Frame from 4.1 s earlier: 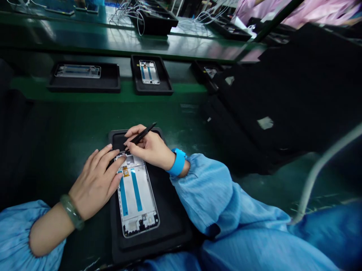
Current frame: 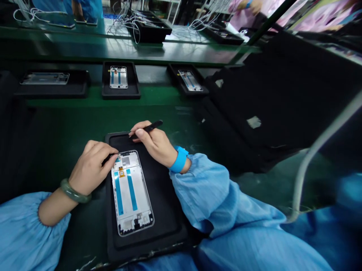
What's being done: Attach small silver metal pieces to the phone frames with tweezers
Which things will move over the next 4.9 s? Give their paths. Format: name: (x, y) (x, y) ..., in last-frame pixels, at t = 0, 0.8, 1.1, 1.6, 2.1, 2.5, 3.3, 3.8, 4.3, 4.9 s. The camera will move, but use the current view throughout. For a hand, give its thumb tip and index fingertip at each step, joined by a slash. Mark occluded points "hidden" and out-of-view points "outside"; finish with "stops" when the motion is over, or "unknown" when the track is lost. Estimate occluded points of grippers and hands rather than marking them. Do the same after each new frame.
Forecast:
black tweezers: (147, 129) (149, 130) (158, 118) (163, 83) (204, 158) (132, 213) (115, 121) hidden hidden hidden
black tray with phone frame: (143, 194) (138, 194) (133, 162) (108, 91) stops
black tray with phone frame: (120, 80) (117, 76) (115, 75) (113, 124) (130, 212) hidden hidden hidden hidden hidden
empty clear backing film: hidden hidden hidden hidden (176, 130) (115, 141) (67, 133) (66, 161) (66, 161) hidden
left hand: (115, 156)/(117, 153) (117, 101)/(118, 95) (115, 91)/(112, 91) (99, 174)/(106, 159) (129, 247)/(129, 223) (98, 184)/(96, 157) (88, 174)/(83, 156) (75, 178)/(85, 166) outside unknown
right hand: (137, 129)/(132, 131) (144, 134)/(144, 130) (154, 121)/(157, 121) (161, 89)/(163, 94) (196, 158)/(196, 150) (124, 212)/(114, 189) (93, 125)/(93, 120) unknown

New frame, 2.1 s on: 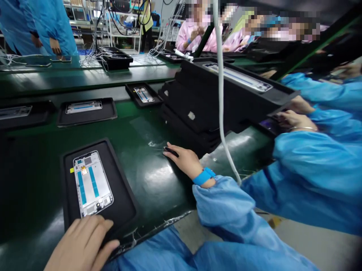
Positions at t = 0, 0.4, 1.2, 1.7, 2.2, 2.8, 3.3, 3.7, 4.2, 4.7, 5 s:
black tweezers: (171, 151) (108, 202) (84, 131) outside hidden hidden hidden hidden hidden hidden hidden
black tray with phone frame: (97, 188) (76, 154) stops
empty clear backing film: (146, 134) (92, 151) (49, 153) (49, 179) stops
left hand: (113, 238)/(111, 218) (75, 181)/(75, 165) (72, 188)/(66, 173) (58, 190)/(67, 178) outside unknown
right hand: (165, 153)/(165, 147) (102, 203)/(91, 186) (66, 136)/(68, 134) unknown

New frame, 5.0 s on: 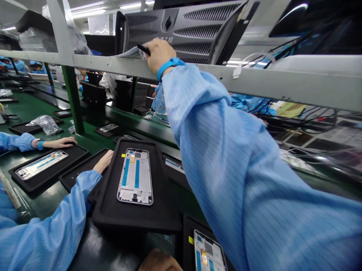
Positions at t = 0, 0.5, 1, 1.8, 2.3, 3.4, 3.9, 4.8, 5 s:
black tweezers: (144, 50) (165, 43) (189, 36) (178, 62) (226, 56) hidden outside outside outside
clear plastic bag of part sheets: (129, 53) (144, 54) (159, 55) (171, 69) (190, 64) hidden hidden hidden hidden
left hand: (157, 216)/(161, 212) (146, 210)/(148, 198) (131, 204)/(137, 197) (175, 78)/(170, 56) (177, 68)/(172, 65) unknown

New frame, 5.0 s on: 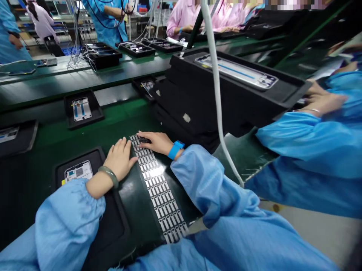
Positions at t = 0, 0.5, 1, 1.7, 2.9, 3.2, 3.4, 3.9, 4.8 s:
black tweezers: (145, 140) (143, 147) (140, 147) (140, 147) (143, 145) (144, 145) (143, 144) (145, 175) (157, 120)
sheet of silver metal pieces: (157, 188) (153, 189) (150, 188) (148, 193) (145, 194) (145, 194) (144, 194) (139, 185) (165, 180)
left hand: (136, 157)/(130, 142) (130, 144)/(130, 137) (124, 152)/(119, 141) (122, 156)/(123, 154) (119, 153)/(121, 151) (120, 154)/(123, 153) (120, 154)/(124, 152) (112, 140)/(108, 133) (148, 156)/(146, 142)
right hand: (139, 146)/(136, 135) (136, 146)/(132, 138) (128, 151)/(124, 142) (128, 153)/(128, 150) (125, 148)/(129, 153) (125, 148)/(126, 150) (125, 150)/(125, 152) (134, 172)/(128, 157) (145, 121)/(149, 123)

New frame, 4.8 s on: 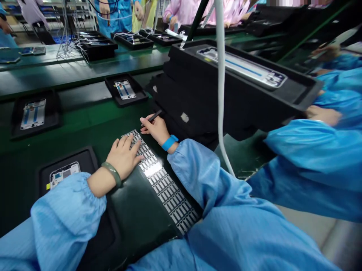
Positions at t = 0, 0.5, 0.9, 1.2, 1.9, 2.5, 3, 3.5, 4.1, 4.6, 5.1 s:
black tweezers: (153, 117) (150, 119) (150, 117) (151, 115) (137, 125) (90, 180) (74, 179) (69, 153) (68, 152) (69, 156) (70, 160)
black tray with phone frame: (36, 114) (36, 114) (36, 114) (19, 111) (56, 162) (81, 217) stops
small silver metal piece: hidden hidden (138, 124) (133, 115) (113, 137) (58, 226) (52, 218) (47, 176) (43, 178) (41, 190) (40, 189)
left hand: (142, 156)/(140, 141) (139, 149)/(139, 137) (139, 148)/(137, 134) (50, 132)/(43, 127) (57, 194)/(64, 183) (64, 236)/(70, 219) (59, 215)/(63, 214) (55, 185)/(58, 185) (50, 189)/(53, 180) (42, 195)/(44, 195) (55, 210)/(58, 203)
right hand: (139, 118)/(144, 121) (140, 120)/(142, 121) (147, 113)/(146, 113) (146, 112)/(147, 112) (128, 125)/(130, 124) (71, 193)/(81, 183) (54, 198)/(64, 187) (50, 164)/(63, 159) (47, 164)/(60, 159) (48, 173)/(55, 165) (52, 176)/(57, 171)

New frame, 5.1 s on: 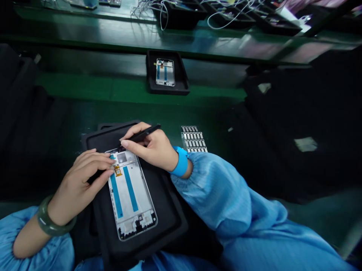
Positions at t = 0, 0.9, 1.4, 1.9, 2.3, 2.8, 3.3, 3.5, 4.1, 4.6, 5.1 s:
black tweezers: (141, 135) (142, 125) (136, 132) (135, 133) (134, 135) (136, 133) (134, 136) (134, 135) (131, 136) (132, 137) (129, 137)
left hand: (110, 173)/(115, 169) (109, 172)/(109, 163) (110, 171)/(109, 165) (110, 172)/(112, 160) (111, 171)/(116, 157) stops
right hand: (122, 143)/(124, 139) (124, 132)/(130, 130) (119, 141)/(123, 139) (119, 142)/(123, 140) (119, 142)/(123, 140) (119, 141)/(122, 134) (120, 143)/(121, 136) (120, 143)/(120, 136) (118, 143)/(116, 138) (118, 144)/(118, 140) (115, 144)/(114, 141)

